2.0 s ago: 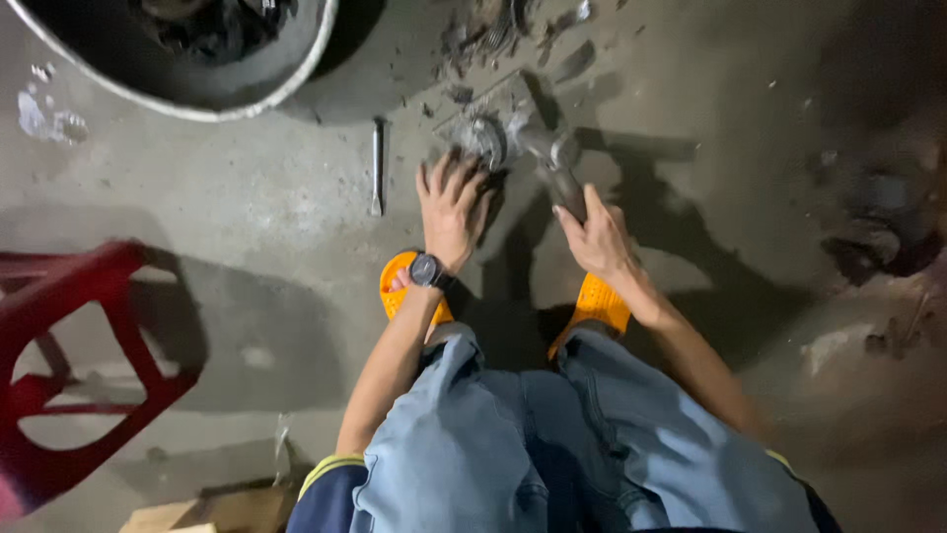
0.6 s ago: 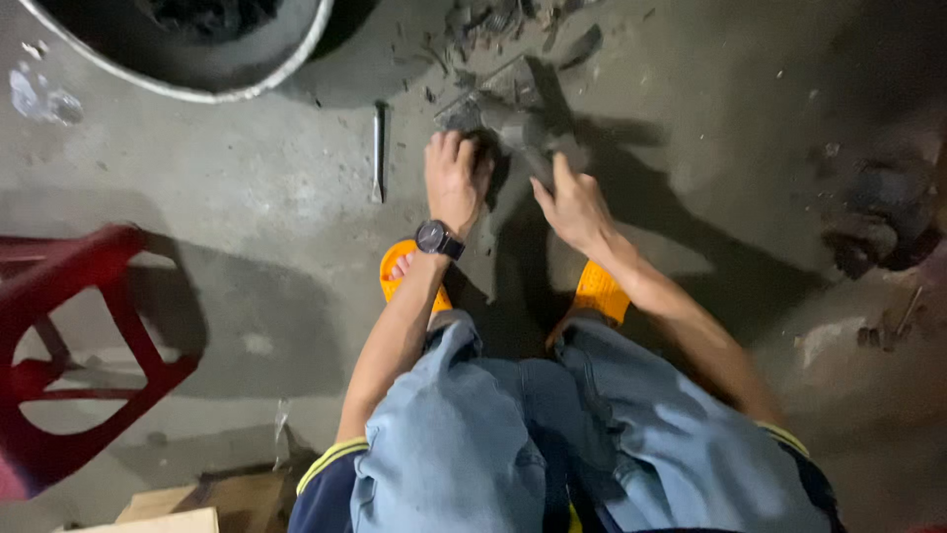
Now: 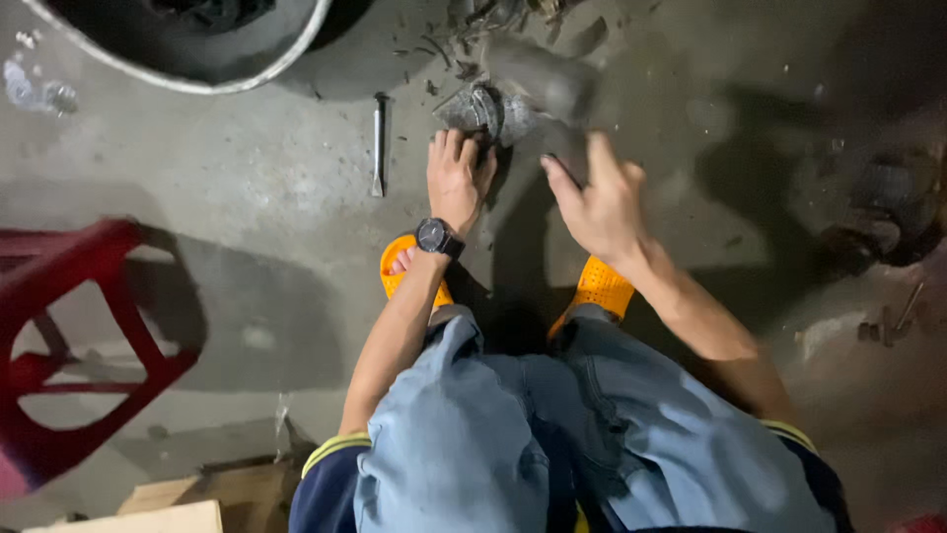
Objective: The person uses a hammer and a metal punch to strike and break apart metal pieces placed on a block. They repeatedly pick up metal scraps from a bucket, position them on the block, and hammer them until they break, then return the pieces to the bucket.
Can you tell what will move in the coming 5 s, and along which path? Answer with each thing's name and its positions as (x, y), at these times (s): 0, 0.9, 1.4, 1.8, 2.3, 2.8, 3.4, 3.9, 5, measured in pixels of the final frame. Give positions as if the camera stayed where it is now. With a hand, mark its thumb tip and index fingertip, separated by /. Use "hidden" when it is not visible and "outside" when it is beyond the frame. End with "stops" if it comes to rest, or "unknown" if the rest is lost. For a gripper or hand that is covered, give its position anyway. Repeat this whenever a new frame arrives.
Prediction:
metal hammer: (553, 107) (564, 105) (554, 122) (548, 122) (560, 128) (590, 154) (592, 138) (691, 134) (733, 184)
curved metal brake shoe: (485, 114) (486, 121) (484, 124) (477, 113) (473, 110) (494, 136) (498, 128) (504, 128) (402, 131)
left hand: (493, 153)/(478, 150) (491, 156)/(476, 156) (493, 156)/(476, 161) (488, 155)/(472, 159) (481, 145)/(462, 151) (462, 143)/(464, 173) (485, 145)/(461, 154) (477, 163)/(447, 153) (396, 154)/(429, 142)
right hand: (555, 168)/(572, 174) (559, 164)/(577, 148) (546, 181)/(573, 159) (552, 183)/(564, 179) (565, 186)/(575, 193) (580, 212)/(587, 216) (572, 184)/(597, 166) (676, 184)/(688, 184) (715, 199)/(739, 195)

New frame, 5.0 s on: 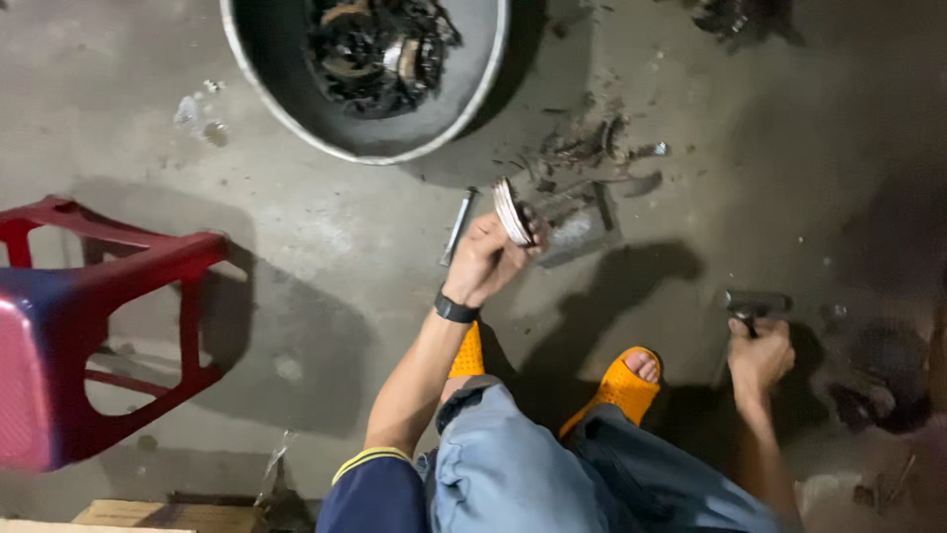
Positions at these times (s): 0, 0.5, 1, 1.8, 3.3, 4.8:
metal hammer: (752, 314) (756, 298) (774, 254) (741, 194) (741, 196) (733, 202)
curved metal brake shoe: (513, 213) (465, 258) (427, 191) hidden hidden hidden
left hand: (507, 230)/(530, 226) (464, 262)/(464, 256) (444, 195)/(433, 189) (557, 12)/outside (353, 56)/(316, 33) (572, 160)/(569, 160)
right hand: (735, 324)/(756, 325) (748, 298)/(763, 304) (750, 268)/(779, 262) (722, 211)/(753, 203) (719, 219)/(742, 216) (714, 221)/(741, 213)

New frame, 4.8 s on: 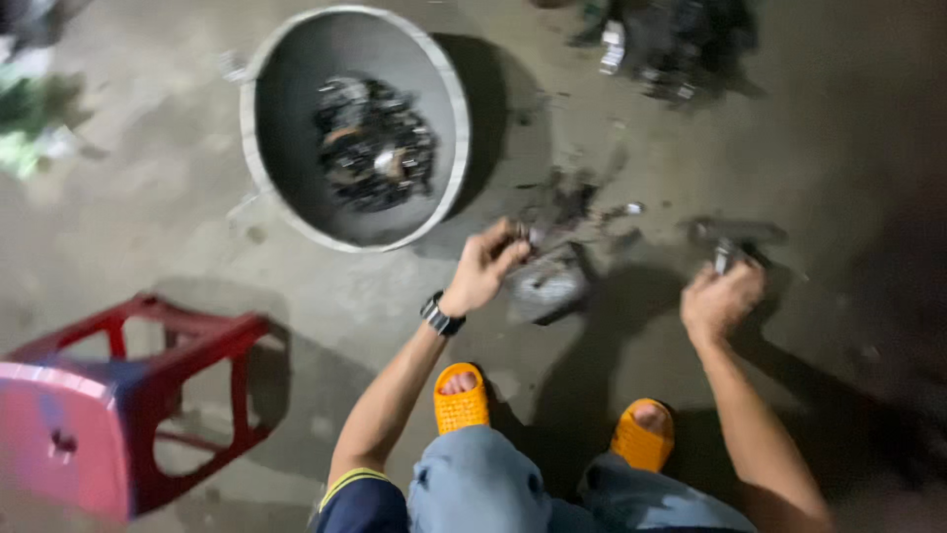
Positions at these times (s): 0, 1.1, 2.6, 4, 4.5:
curved metal brake shoe: hidden (598, 56) (515, 259) (638, 234) (614, 281)
left hand: (529, 240)/(529, 239) (606, 75)/(598, 59) (538, 268)/(522, 259) (607, 221)/(603, 241) (585, 291)/(598, 277)

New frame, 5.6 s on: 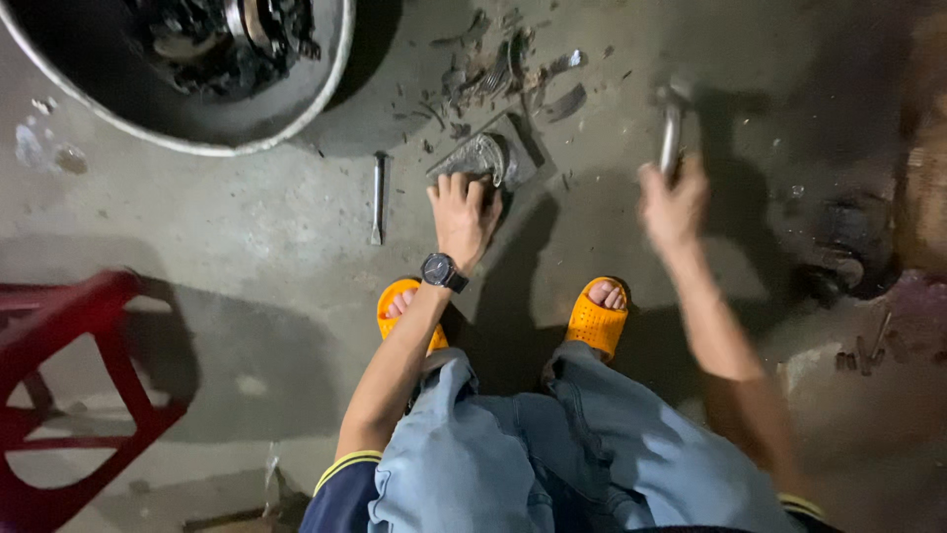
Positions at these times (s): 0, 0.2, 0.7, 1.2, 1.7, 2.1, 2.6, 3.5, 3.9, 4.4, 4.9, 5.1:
metal hammer: (672, 130) (556, 184) (542, 183) (560, 169) (565, 179) (578, 177) (576, 193) (550, 157) (558, 167) (621, 212) (680, 193) (682, 170)
curved metal brake shoe: (493, 158) (493, 165) (485, 174) (484, 170) (483, 173) (483, 171) (478, 181) (492, 177) (486, 177) (492, 163) (485, 169) (485, 169)
left hand: (500, 196)/(484, 191) (499, 200)/(480, 188) (493, 203)/(479, 203) (489, 200)/(474, 201) (489, 205)/(475, 204) (491, 206)/(475, 207) (472, 201)/(470, 215) (475, 191)/(455, 198) (472, 198)/(448, 203) (479, 185)/(466, 166) (458, 193)/(447, 162) (385, 207)/(360, 176)
right hand: (655, 172)/(658, 173) (564, 225)/(573, 235) (542, 226)/(557, 223) (554, 216)/(564, 220) (550, 214)/(561, 210) (567, 226)/(567, 217) (566, 236)/(571, 237) (556, 213)/(576, 218) (562, 221)/(572, 235) (613, 253)/(612, 269) (669, 235)/(672, 246) (680, 218)/(681, 226)

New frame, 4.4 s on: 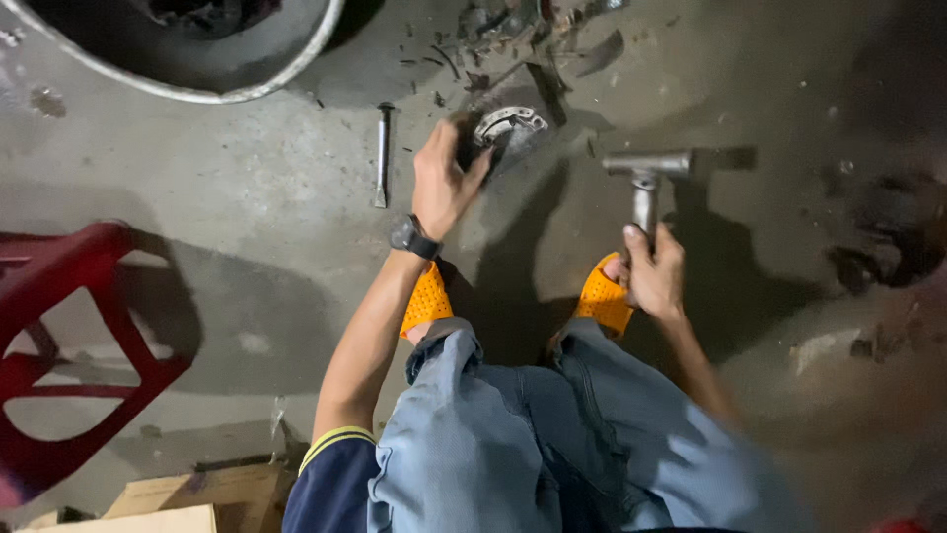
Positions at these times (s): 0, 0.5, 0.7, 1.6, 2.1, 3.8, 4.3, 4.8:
metal hammer: (645, 181) (713, 163) (720, 137) (698, 119) (708, 136) (551, 97) (540, 65) (507, 74)
metal punch: (383, 155) (383, 155) (376, 144) (377, 149) (384, 158) (497, 125) stops
left hand: (490, 147)/(476, 123) (466, 153)/(456, 117) (384, 166)/(357, 131) (371, 168)/(367, 162) (376, 159)/(370, 164) (451, 139)/(465, 122) (470, 128)/(468, 120) (463, 129)/(470, 127)
right hand: (631, 226)/(628, 243) (695, 209)/(697, 221) (710, 192)/(710, 200) (683, 169)/(716, 151) (676, 153)/(709, 148) (564, 65)/(553, 61) (545, 94)/(513, 113) (517, 115)/(509, 89)

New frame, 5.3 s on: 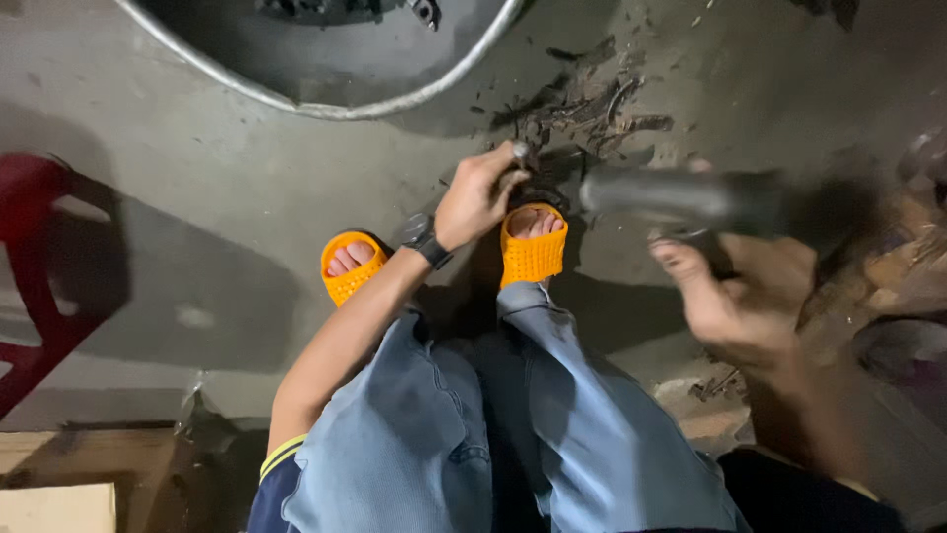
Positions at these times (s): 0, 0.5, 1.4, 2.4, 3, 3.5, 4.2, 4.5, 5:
metal hammer: (684, 207) (678, 206) (698, 210) (677, 163) (770, 192) (651, 176) (648, 201) (662, 205) (705, 256)
metal punch: (522, 155) (549, 183) (562, 189) (554, 163) (586, 184) (593, 214) (509, 194) (517, 195) (544, 214)
left hand: (521, 177)/(527, 179) (534, 192)/(543, 198) (525, 212)/(544, 200) (535, 178)/(566, 162) (538, 199)/(577, 187) (566, 205)/(594, 202) (513, 201)/(507, 210) (518, 201)/(513, 212) (502, 223)/(518, 223)
right hand: (654, 244)/(672, 256) (665, 236)/(685, 268) (689, 240)/(718, 170) (665, 199)/(679, 210) (753, 220)/(787, 178) (664, 204)/(659, 190) (642, 231)/(659, 260) (651, 235)/(659, 257) (677, 287)/(693, 252)

